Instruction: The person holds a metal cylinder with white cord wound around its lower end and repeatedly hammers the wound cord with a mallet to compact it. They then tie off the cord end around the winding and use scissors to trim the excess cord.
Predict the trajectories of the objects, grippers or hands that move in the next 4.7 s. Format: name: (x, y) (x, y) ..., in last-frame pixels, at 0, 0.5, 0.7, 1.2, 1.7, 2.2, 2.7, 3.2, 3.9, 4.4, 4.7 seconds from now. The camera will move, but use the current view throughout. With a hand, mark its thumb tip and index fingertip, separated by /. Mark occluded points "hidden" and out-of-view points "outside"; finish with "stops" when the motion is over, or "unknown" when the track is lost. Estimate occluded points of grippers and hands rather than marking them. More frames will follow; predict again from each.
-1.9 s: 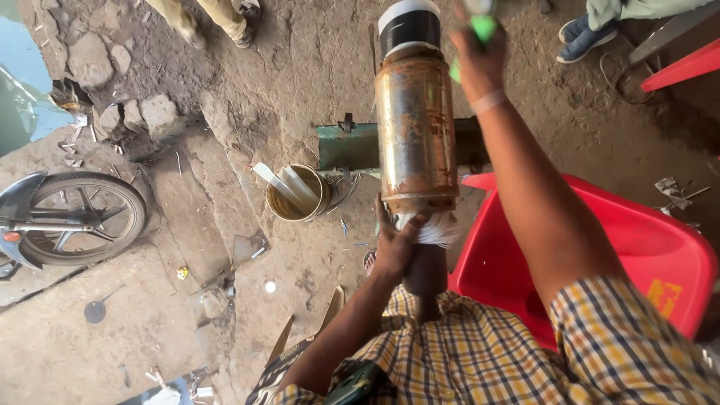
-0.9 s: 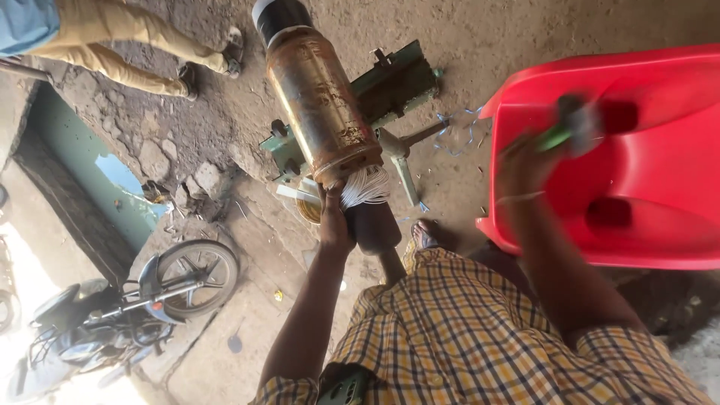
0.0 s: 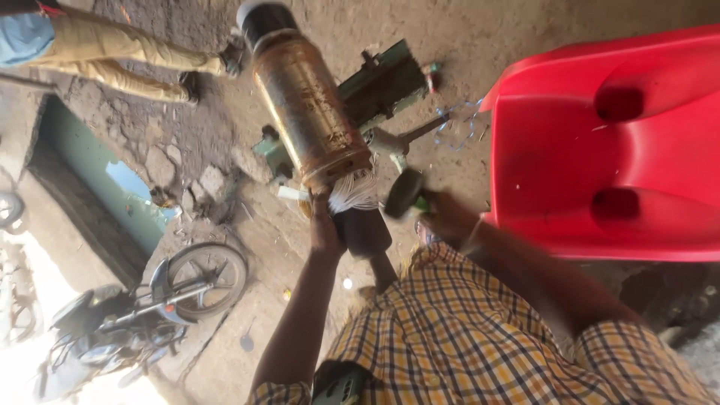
mallet with green handle: (414, 200) (455, 152) (406, 190) (473, 151) (575, 88) (441, 170) (464, 127) (548, 80) (577, 0) (636, 23) (557, 76)
rusty metal cylinder with white winding: (311, 115) (309, 114) (305, 114) (314, 111) (319, 108) (324, 103) (326, 103) (328, 100) (332, 97) stops
left hand: (326, 187)/(334, 170) (322, 194)/(334, 177) (320, 191)/(335, 176) (331, 190)/(327, 174) (343, 178)/(333, 161) (348, 173)/(336, 160) (350, 172)/(339, 160) (359, 166)/(343, 152) (362, 163)/(344, 152) stops
right hand: (433, 204)/(429, 199) (424, 193)/(420, 188) (432, 181)/(432, 172) (472, 172)/(478, 168) (501, 128)/(507, 127) (454, 174)/(460, 166) (469, 159)/(473, 153) (463, 149)/(451, 148) (517, 58)/(532, 54) (516, 76)/(521, 81) (496, 131)/(508, 121)

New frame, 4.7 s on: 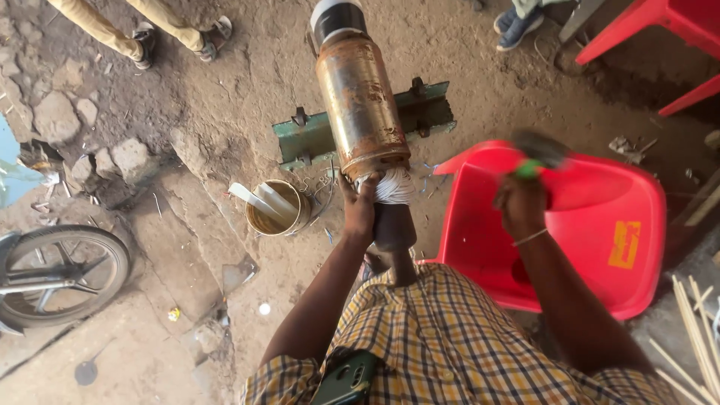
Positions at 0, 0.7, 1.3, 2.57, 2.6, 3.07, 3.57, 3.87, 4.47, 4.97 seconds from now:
mallet with green handle: (532, 161) (536, 86) (451, 130) (472, 79) (514, 39) (640, 58) (672, 150) (462, 193) (560, 216) (395, 231)
rusty metal cylinder with white winding: (362, 109) (367, 105) (366, 105) (372, 103) (371, 103) (367, 106) (357, 109) (352, 112) (348, 113) (337, 117)
left hand: (373, 178)/(345, 166) (383, 166)/(370, 154) (382, 168)/(368, 154) (383, 165)/(366, 159) (383, 166)/(367, 159) (376, 171)/(365, 160) (373, 182)/(345, 161) (362, 189)/(337, 169) (355, 191)/(330, 171) (339, 198)/(314, 181)
right hand: (480, 187)/(488, 182) (442, 143)/(444, 105) (463, 164)/(461, 151) (466, 120)/(479, 91) (469, 96)/(499, 73) (524, 122)/(539, 108) (593, 153)/(593, 158) (448, 215)/(457, 214) (500, 192)/(504, 200) (410, 244)/(413, 241)

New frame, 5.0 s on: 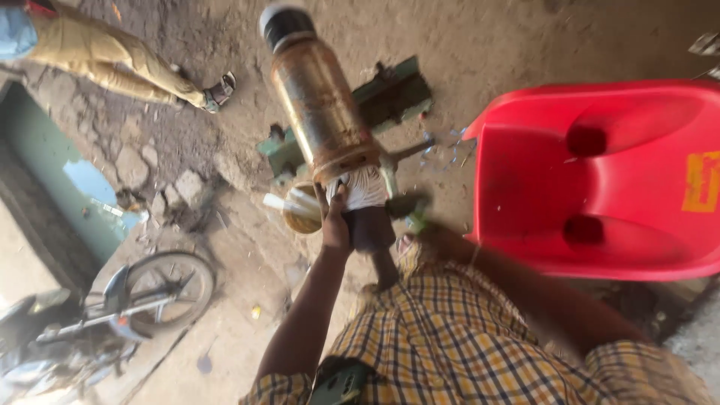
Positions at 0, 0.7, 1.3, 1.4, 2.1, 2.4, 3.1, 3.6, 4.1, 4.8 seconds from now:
mallet with green handle: (413, 214) (630, 144) (536, 110) (514, 150) (287, 205) (220, 277) (276, 234) (364, 195) (327, 195) (352, 229)
rusty metal cylinder with white winding: (323, 114) (328, 109) (334, 108) (335, 106) (320, 106) (328, 101) stops
left hand: (340, 196)/(319, 181) (349, 188)/(329, 171) (360, 189)/(334, 174) (362, 188)/(336, 173) (314, 207)/(315, 207) (252, 255)/(265, 248) (313, 223)/(327, 225) (348, 213)/(345, 207) (345, 206)/(345, 204) (375, 213)/(375, 216)
right hand: (431, 224)/(434, 220) (523, 143)/(531, 136) (475, 159)/(488, 161) (466, 175)/(478, 166) (375, 158)/(366, 125) (385, 152)/(377, 120) (391, 149)/(379, 121) stops

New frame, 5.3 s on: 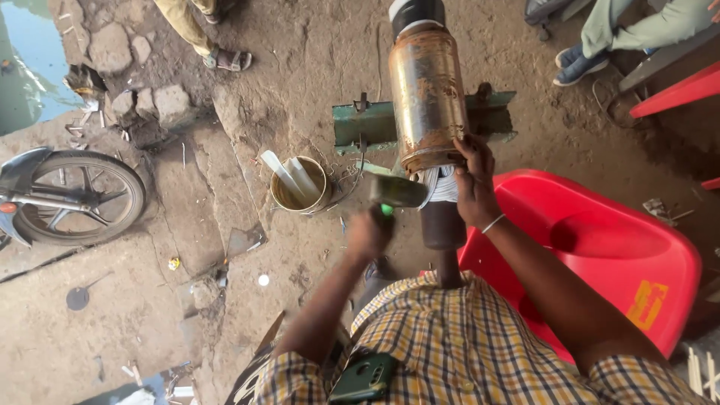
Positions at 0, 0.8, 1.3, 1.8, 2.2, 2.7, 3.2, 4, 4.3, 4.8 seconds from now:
mallet with green handle: (391, 200) (345, 177) (300, 202) (389, 178) (382, 178) (483, 202) (498, 208) (679, 262) (608, 152) (697, 215)
rusty metal cylinder with white winding: (430, 102) (427, 101) (427, 102) (425, 99) (427, 101) (424, 104) (423, 107) (422, 111) (419, 110) (416, 109)
left hand: (383, 216)/(379, 216) (364, 188)/(361, 190) (340, 191)/(340, 194) (383, 191)/(379, 188) (400, 192)/(392, 195) (417, 174)/(381, 163) (429, 177)/(403, 161) (421, 182)/(401, 166) (415, 181)/(397, 168) (428, 194)/(368, 167)
right hand: (459, 169)/(457, 140) (456, 172)/(454, 144) (457, 171)/(455, 141) (455, 170)/(453, 143) (476, 175)/(474, 149) (486, 205)/(489, 183) (488, 217)/(494, 195) (537, 210)/(533, 201) (550, 173)/(560, 169) (642, 207)/(639, 213)

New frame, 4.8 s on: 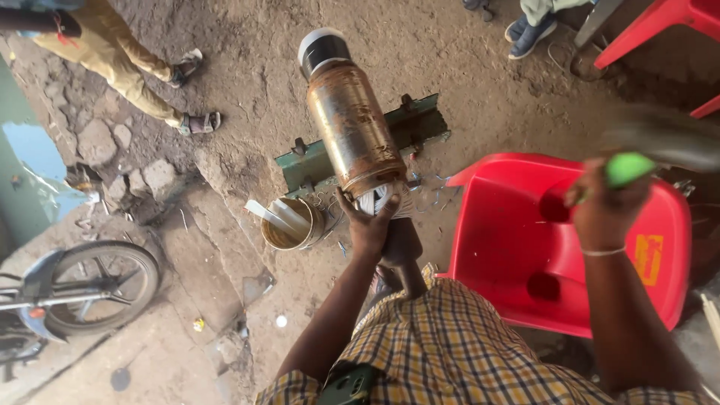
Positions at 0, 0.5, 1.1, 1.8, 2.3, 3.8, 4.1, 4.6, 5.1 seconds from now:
mallet with green handle: (644, 160) (529, 172) (424, 204) (414, 214) (380, 226) (518, 181) (443, 224) (480, 184) (436, 198)
rusty metal cylinder with white winding: (356, 130) (350, 132) (346, 133) (345, 136) (333, 137) (349, 134) stops
left hand: (394, 204)/(335, 193) (376, 203)/(325, 189) (362, 211)/(315, 195) (351, 209)/(310, 190) (332, 215)/(296, 193) (368, 205)/(322, 190) (377, 204)/(327, 188) (381, 204)/(329, 187) (383, 201)/(331, 186)
right hand: (591, 165)/(590, 171) (472, 176)/(475, 175) (419, 221)/(419, 219) (421, 237)/(421, 238) (375, 234)/(379, 230) (515, 200)/(508, 205) (464, 216)/(468, 209) (465, 205)/(462, 209) (437, 213)/(443, 197)

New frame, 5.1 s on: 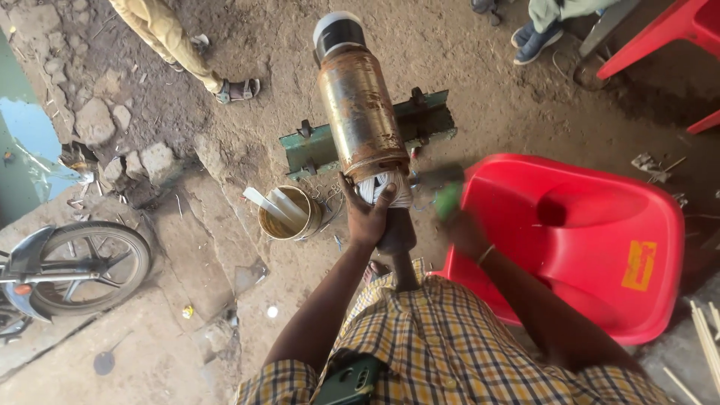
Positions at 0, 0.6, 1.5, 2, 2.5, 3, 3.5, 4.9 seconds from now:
mallet with green handle: (443, 191) (516, 165) (556, 124) (582, 188) (443, 209) (465, 161) (400, 181) (450, 186)
left hand: (391, 190)/(337, 173) (388, 187)/(345, 175) (384, 186)/(350, 176) (378, 188)/(345, 175) (377, 188)/(344, 174) (382, 184)/(354, 174) (366, 176)/(395, 160) (393, 162)/(359, 161)
right hand: (443, 206)/(449, 191) (488, 186)/(507, 168) (509, 149)/(517, 147) (500, 187)/(510, 179) (442, 226)/(446, 220) (440, 169)/(437, 162) (386, 197)/(387, 161) (435, 193)/(419, 167)

